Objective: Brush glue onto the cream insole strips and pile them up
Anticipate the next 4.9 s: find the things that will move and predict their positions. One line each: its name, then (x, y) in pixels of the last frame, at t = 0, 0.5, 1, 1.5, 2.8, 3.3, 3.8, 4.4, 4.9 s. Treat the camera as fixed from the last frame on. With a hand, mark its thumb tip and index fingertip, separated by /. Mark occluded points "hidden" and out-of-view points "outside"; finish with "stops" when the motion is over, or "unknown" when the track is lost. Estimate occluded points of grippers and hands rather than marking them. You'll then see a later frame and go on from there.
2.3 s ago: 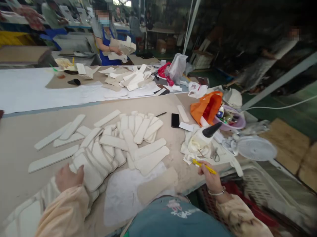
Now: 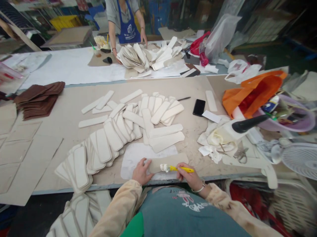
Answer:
yellow glue brush: (179, 169) (163, 167) (186, 163) (183, 166) (194, 164) (192, 165) (184, 163) (197, 162) (217, 172)
left hand: (152, 174)/(151, 161) (151, 174)/(150, 161) (151, 173)/(151, 161) (151, 173)/(151, 161) (152, 173)/(151, 161) (152, 172)/(151, 161) (151, 172)/(151, 161) (151, 174)/(150, 160) (158, 148)/(159, 144)
right hand: (179, 169)/(177, 171) (163, 167)/(161, 168) (185, 162)/(184, 162) (181, 166)/(179, 166) (192, 163)/(190, 164) (191, 164)/(188, 165) (183, 163)/(181, 164) (196, 161)/(194, 161) (214, 172)/(212, 168)

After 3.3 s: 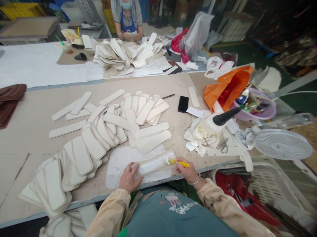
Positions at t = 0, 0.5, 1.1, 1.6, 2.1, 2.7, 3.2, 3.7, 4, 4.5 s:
yellow glue brush: (178, 163) (171, 163) (183, 159) (201, 167) (203, 170) (204, 164) (188, 167) (179, 159) (178, 158) (177, 157)
cream insole strip: (156, 142) (156, 142) (156, 142) (155, 141) (155, 141) (154, 147) (163, 177) (156, 163) stops
left hand: (140, 177)/(138, 164) (140, 177)/(138, 165) (139, 178)/(137, 165) (145, 150)/(145, 146) (144, 148)/(144, 149) (135, 162)/(136, 162) (145, 190)/(142, 182) (137, 170)/(134, 166) stops
right hand: (177, 163)/(175, 163) (170, 163)/(168, 164) (182, 158)/(181, 158) (199, 167)/(197, 164) (201, 171)/(199, 166) (197, 168)/(199, 164) (183, 172)/(188, 171) (176, 162)/(177, 162) (175, 161)/(176, 161) (174, 159)/(175, 160)

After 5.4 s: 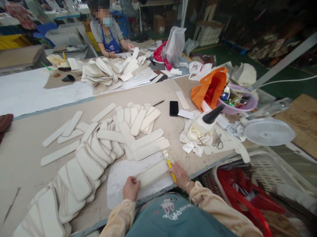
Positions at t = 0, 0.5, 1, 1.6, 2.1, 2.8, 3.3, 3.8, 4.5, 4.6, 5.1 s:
yellow glue brush: (170, 168) (185, 162) (187, 162) (203, 167) (211, 166) (208, 166) (196, 158) (183, 156) (166, 168) (169, 166) (179, 161)
beige backing strip: (155, 176) (159, 173) (173, 202) (190, 196) (198, 202) (188, 199) (175, 179) (165, 171) stops
cream insole strip: (154, 173) (158, 170) (154, 176) (170, 170) (178, 171) (170, 174) (169, 170) (163, 169) stops
left hand: (138, 180)/(135, 180) (142, 180)/(140, 180) (135, 166)/(132, 163) (146, 159)/(141, 153) (155, 164)/(148, 154) (149, 169)/(141, 162) (148, 177)/(146, 177) stops
right hand: (172, 172)/(169, 174) (182, 168)/(183, 167) (180, 180)/(186, 166) (197, 173)/(204, 170) (205, 173)/(211, 168) (203, 174)/(210, 168) (189, 163)/(194, 159) (179, 158)/(181, 158) (165, 177)/(164, 174) (168, 174)/(167, 172) (176, 168)/(177, 167)

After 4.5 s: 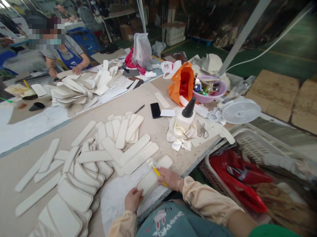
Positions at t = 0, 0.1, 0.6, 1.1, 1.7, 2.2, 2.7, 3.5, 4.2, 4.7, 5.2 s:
yellow glue brush: (158, 174) (161, 171) (169, 163) (181, 163) (188, 166) (191, 167) (191, 163) (176, 168) (165, 179) (148, 187) (155, 187)
beige backing strip: (154, 178) (154, 178) (154, 177) (156, 176) (156, 176) (156, 175) (154, 183) (150, 191) (132, 198) (105, 212) (55, 212)
cream insole strip: (154, 177) (154, 177) (154, 177) (155, 175) (156, 175) (156, 175) (154, 182) (149, 191) (132, 198) (104, 211) (55, 211)
left hand: (142, 189)/(141, 192) (142, 189)/(141, 192) (142, 190)/(141, 192) (140, 187)/(141, 192) (140, 188)/(141, 193) (141, 190)/(141, 194) (141, 190)/(137, 191) (123, 195)/(121, 180) (113, 196)/(110, 186) (92, 212)/(91, 200) (44, 206)/(46, 203)
right hand: (159, 184)/(158, 181) (161, 180)/(161, 178) (168, 171)/(168, 170) (179, 169)/(179, 168) (187, 172)/(187, 173) (190, 174)/(190, 173) (188, 172)/(189, 168) (173, 180)/(178, 173) (162, 192)/(168, 183) (145, 198)/(150, 189) unknown

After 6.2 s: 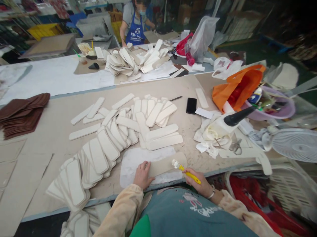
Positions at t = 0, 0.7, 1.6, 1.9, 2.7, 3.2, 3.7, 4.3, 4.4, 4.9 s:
yellow glue brush: (188, 173) (161, 173) (190, 163) (172, 173) (184, 165) (178, 172) (166, 175) (169, 170) (177, 168) (184, 164)
right hand: (188, 178)/(184, 174) (160, 176)/(157, 175) (189, 164)/(185, 160) (171, 175)/(169, 172) (183, 166)/(179, 165) (177, 174)/(173, 171) (165, 175)/(162, 175) (169, 172)/(165, 172) (176, 169)/(172, 169) (183, 166)/(179, 162)

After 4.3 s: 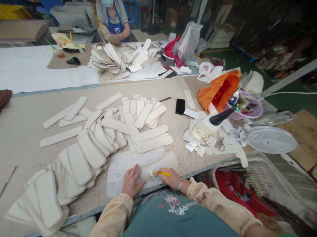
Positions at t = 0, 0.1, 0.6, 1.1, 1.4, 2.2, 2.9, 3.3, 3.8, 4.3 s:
yellow glue brush: (160, 173) (168, 170) (175, 165) (176, 166) (195, 164) (200, 172) (203, 177) (212, 176) (200, 166) (184, 163)
cream insole strip: (154, 143) (154, 143) (154, 143) (154, 143) (154, 143) (157, 141) (157, 142) (157, 139) (173, 181) (162, 176)
left hand: (143, 181)/(142, 168) (143, 181)/(142, 168) (143, 180)/(141, 168) (143, 181)/(141, 168) (140, 178)/(140, 167) (149, 151)/(151, 145) (148, 149)/(149, 148) (143, 143)/(146, 142) (153, 180)/(155, 182) (145, 186)/(141, 183)
right hand: (160, 175)/(156, 175) (167, 171)/(163, 171) (174, 168)/(170, 164) (174, 167)/(171, 166) (194, 166)/(190, 162) (198, 174)/(194, 169) (202, 179)/(196, 172) (210, 180)/(205, 174) (195, 171)/(199, 169) (180, 167)/(182, 167)

